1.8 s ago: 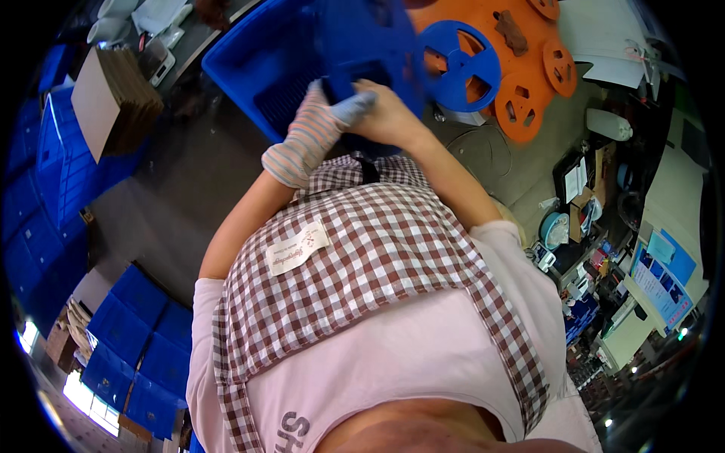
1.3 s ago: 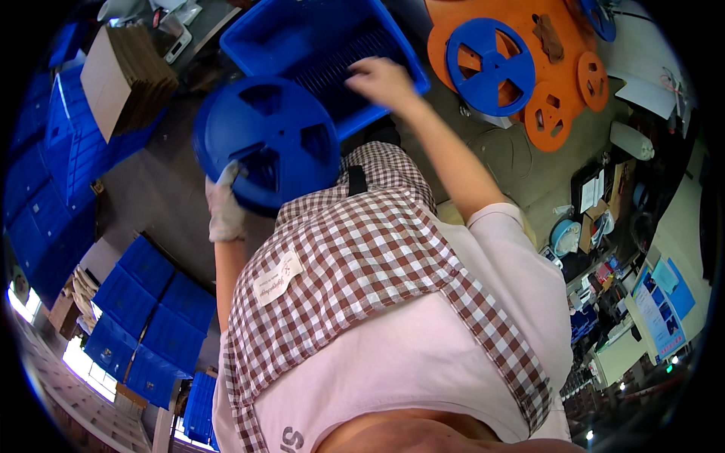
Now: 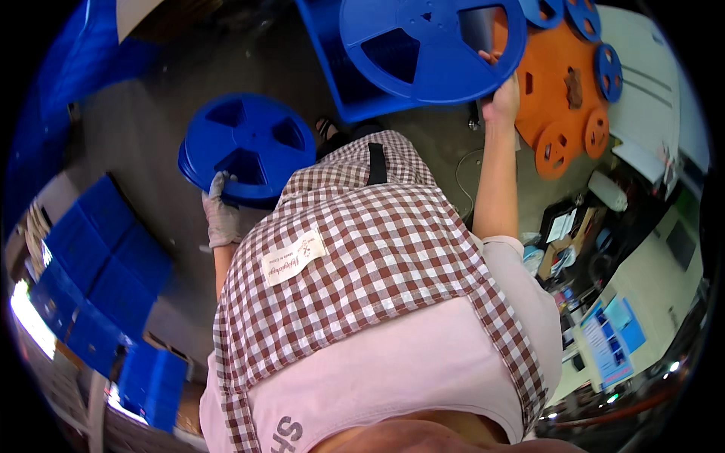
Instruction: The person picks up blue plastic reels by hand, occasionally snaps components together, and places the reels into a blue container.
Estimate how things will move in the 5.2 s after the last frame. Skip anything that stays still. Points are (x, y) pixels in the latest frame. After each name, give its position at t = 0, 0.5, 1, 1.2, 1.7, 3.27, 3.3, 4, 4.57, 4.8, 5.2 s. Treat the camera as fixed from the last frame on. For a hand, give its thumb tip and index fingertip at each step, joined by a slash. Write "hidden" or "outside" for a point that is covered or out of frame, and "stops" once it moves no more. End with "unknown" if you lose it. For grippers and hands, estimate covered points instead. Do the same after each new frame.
stack of blue plastic reels: (249, 147) (258, 188) (261, 181) (254, 178) (249, 138) (262, 152) (260, 157) (250, 148) (281, 180) (278, 178) (263, 157)
blue plastic reel: (432, 28) (344, 30) (333, 26) hidden hidden hidden hidden hidden hidden hidden hidden
blue plastic reel: hidden hidden hidden hidden hidden hidden hidden (344, 73) (389, 22) (381, 23) (371, 30)
left hand: (221, 175)/(217, 172) (245, 230)/(235, 225) (250, 223)/(242, 218) (241, 216)/(233, 209) (221, 171)/(220, 159) (242, 194)/(237, 186) (242, 194)/(239, 185) (242, 162)/(235, 160) (257, 195)/(261, 195) (256, 198)/(261, 198) (247, 196)/(247, 193)
right hand: (501, 61)/(494, 55) (369, 14)/(374, 9) (354, 6)/outside (343, 13)/(347, 8) (294, 183)/(275, 156) (349, 38)/(345, 29) (339, 58)/(332, 46) (396, 45)/(378, 50) outside/(411, 1) (399, 0)/outside (378, 7)/(380, 10)

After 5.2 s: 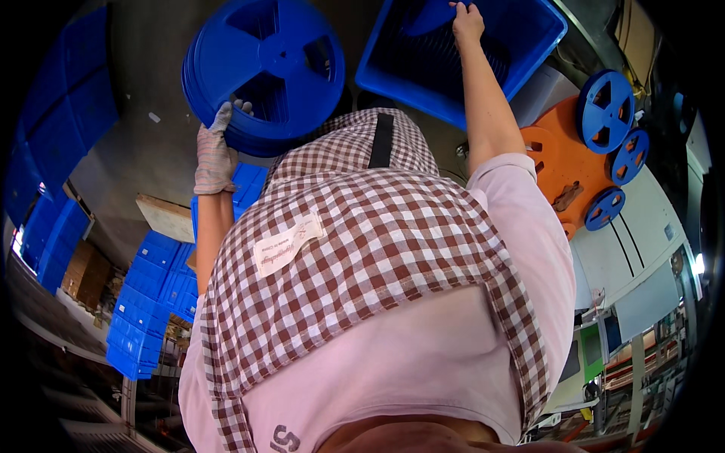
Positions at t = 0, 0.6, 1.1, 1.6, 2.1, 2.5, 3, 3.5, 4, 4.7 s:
stack of blue plastic reels: (266, 70) (278, 64) (297, 54) (278, 58) (257, 71) (268, 72) (280, 64) (288, 61) (292, 56) (260, 75)
blue plastic reel: hidden hidden (315, 35) (426, 48) (468, 26) (449, 19) (436, 17) hidden hidden hidden
blue plastic reel: hidden hidden hidden hidden hidden hidden hidden hidden (326, 31) (474, 26)
left hand: (231, 104)/(228, 98) (233, 98)/(235, 92) (245, 77)/(252, 70) (250, 69)/(255, 65) (240, 90)/(238, 81) (240, 99)/(236, 91) (241, 93)/(238, 84) (237, 92)/(237, 85) (252, 66)/(258, 59) (236, 93)/(236, 88)
right hand: (457, 5)/(454, 7) (429, 14)/(433, 4) (314, 126)/(310, 97) (500, 70)/(484, 60) (506, 41)/(497, 34) (465, 14)/(461, 13) (452, 15)/(455, 13) (424, 22)/(428, 12) (339, 106)/(338, 78) (504, 42)/(499, 35)

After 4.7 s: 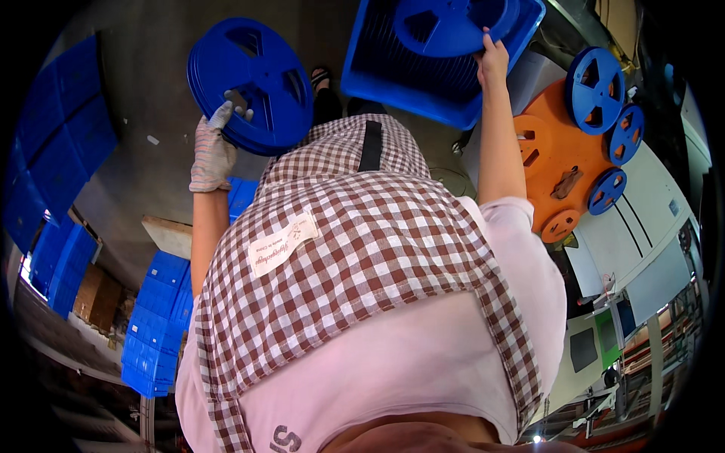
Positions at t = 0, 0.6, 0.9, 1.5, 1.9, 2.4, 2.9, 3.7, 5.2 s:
stack of blue plastic reels: (250, 86) (265, 86) (280, 72) (263, 62) (255, 78) (253, 84) (246, 32) (236, 55) (238, 79)
blue plastic reel: (455, 20) (414, 21) hidden hidden hidden hidden hidden hidden hidden
blue plastic reel: hidden (281, 66) (298, 47) (406, 46) (452, 37) (471, 37) (386, 37) (388, 35) hidden
left hand: (228, 104)/(228, 100) (226, 109)/(226, 107) (235, 99)/(235, 96) (227, 66)/(249, 62) (210, 90)/(235, 86) (236, 87)/(232, 98) (272, 29)/(261, 17) (229, 45)/(219, 46) (183, 111)/(198, 88)
right hand: (486, 34)/(481, 27) (435, 13)/(446, 6) (343, 79)/(339, 56) (463, 56)/(452, 46) (500, 52)/(490, 43) (460, 38)/(465, 29) (367, 109)/(377, 76) (376, 109)/(376, 80) (411, 17)/(418, 5)

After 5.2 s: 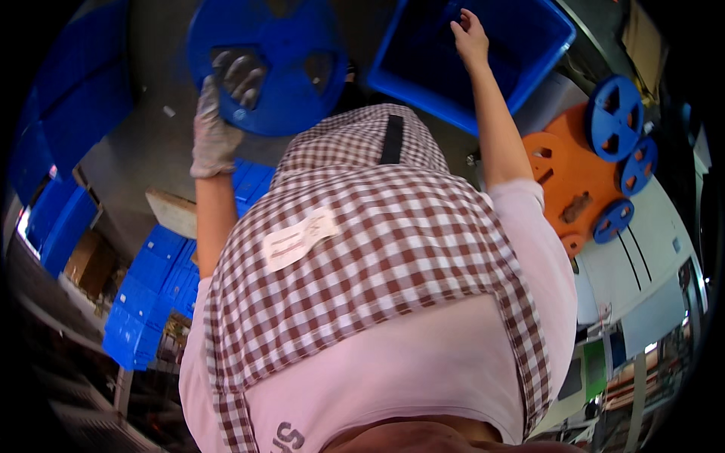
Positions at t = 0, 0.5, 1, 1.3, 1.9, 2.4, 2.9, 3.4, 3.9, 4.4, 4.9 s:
stack of blue plastic reels: (268, 57) (290, 40) (416, 36) (449, 38) (372, 43) (438, 44) (468, 21) hidden hidden hidden hidden
left hand: (208, 80)/(226, 60) (216, 59)/(239, 33) (272, 53)/(281, 41) (256, 62)/(266, 50) (405, 40)/outside outside (230, 79)/(240, 65) (218, 84)/(257, 60) (290, 34)/(345, 16) (351, 23)/(407, 13) (407, 50)/(467, 32)
right hand: (446, 22)/(453, 11) (294, 115)/(281, 70) (486, 48)/(472, 39) (526, 76)/(515, 64) (494, 44)/(470, 33) (520, 68)/(505, 58) (494, 15)/(497, 14) (429, 7)/outside (370, 50)/(378, 37) (430, 60)/(438, 54) (464, 65)/(469, 64)

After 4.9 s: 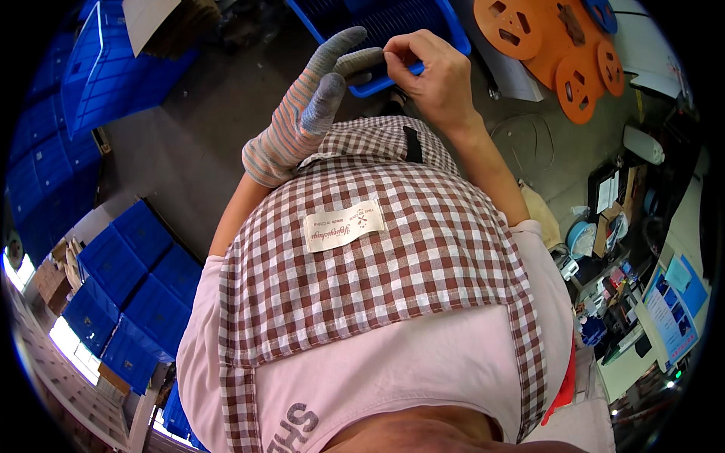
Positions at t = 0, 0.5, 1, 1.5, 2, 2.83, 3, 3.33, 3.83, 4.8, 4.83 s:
left hand: (330, 77)/(359, 33) (351, 74)/(353, 26) (363, 73)/(376, 30) (363, 57)/(379, 37) (372, 46)/(392, 34) (388, 54)/(400, 44) (382, 52)/(397, 44) (338, 21)/(390, 40) (321, 25)/(382, 38) (332, 42)/(366, 51) (334, 44)/(367, 53)
right hand: (390, 54)/(391, 49) (395, 52)/(395, 47) (443, 53)/(440, 51) (524, 164)/(526, 158) (527, 171)/(528, 165) (537, 175)/(536, 168) (548, 178)/(545, 161) (513, 162)/(517, 157) (517, 105)/(532, 79) (499, 206)/(505, 199) (516, 215)/(521, 207)

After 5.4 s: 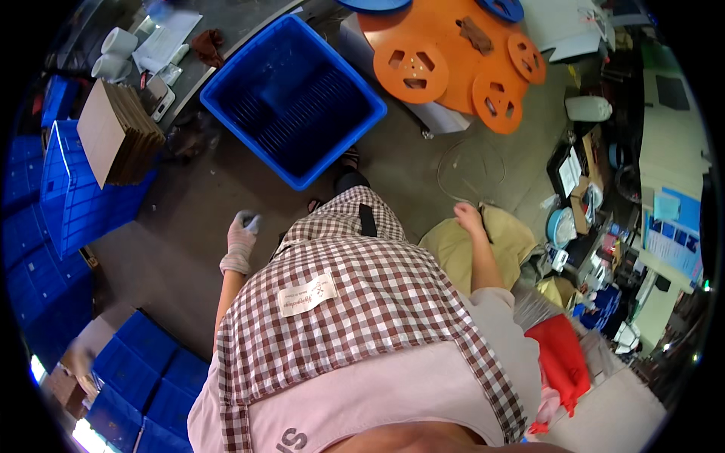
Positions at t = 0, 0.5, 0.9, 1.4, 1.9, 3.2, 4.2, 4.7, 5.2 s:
small stack of blue plastic reels: (374, 3) (374, 3) (376, 11) (299, 51) (234, 205) (209, 225) (205, 231) (200, 173) (179, 173)
small stack of blue plastic reels: hidden outside outside outside outside (273, 59) hidden hidden hidden
left hand: (259, 218)/(255, 212) (284, 277)/(277, 273) (309, 288)/(303, 289) (284, 72)/(293, 82) (200, 263)/(208, 268) (201, 252)/(205, 256) (214, 283)/(212, 283) (200, 222)/(202, 223) (184, 226)/(190, 227)
right hand: (454, 210)/(455, 207) (334, 38)/(343, 18) (348, 37)/(350, 26) (305, 99)/(304, 87) (405, 18)/(411, 9) (349, 40)/(342, 42) (273, 130)/(269, 127) (254, 220)/(232, 206) (211, 183)/(178, 142)

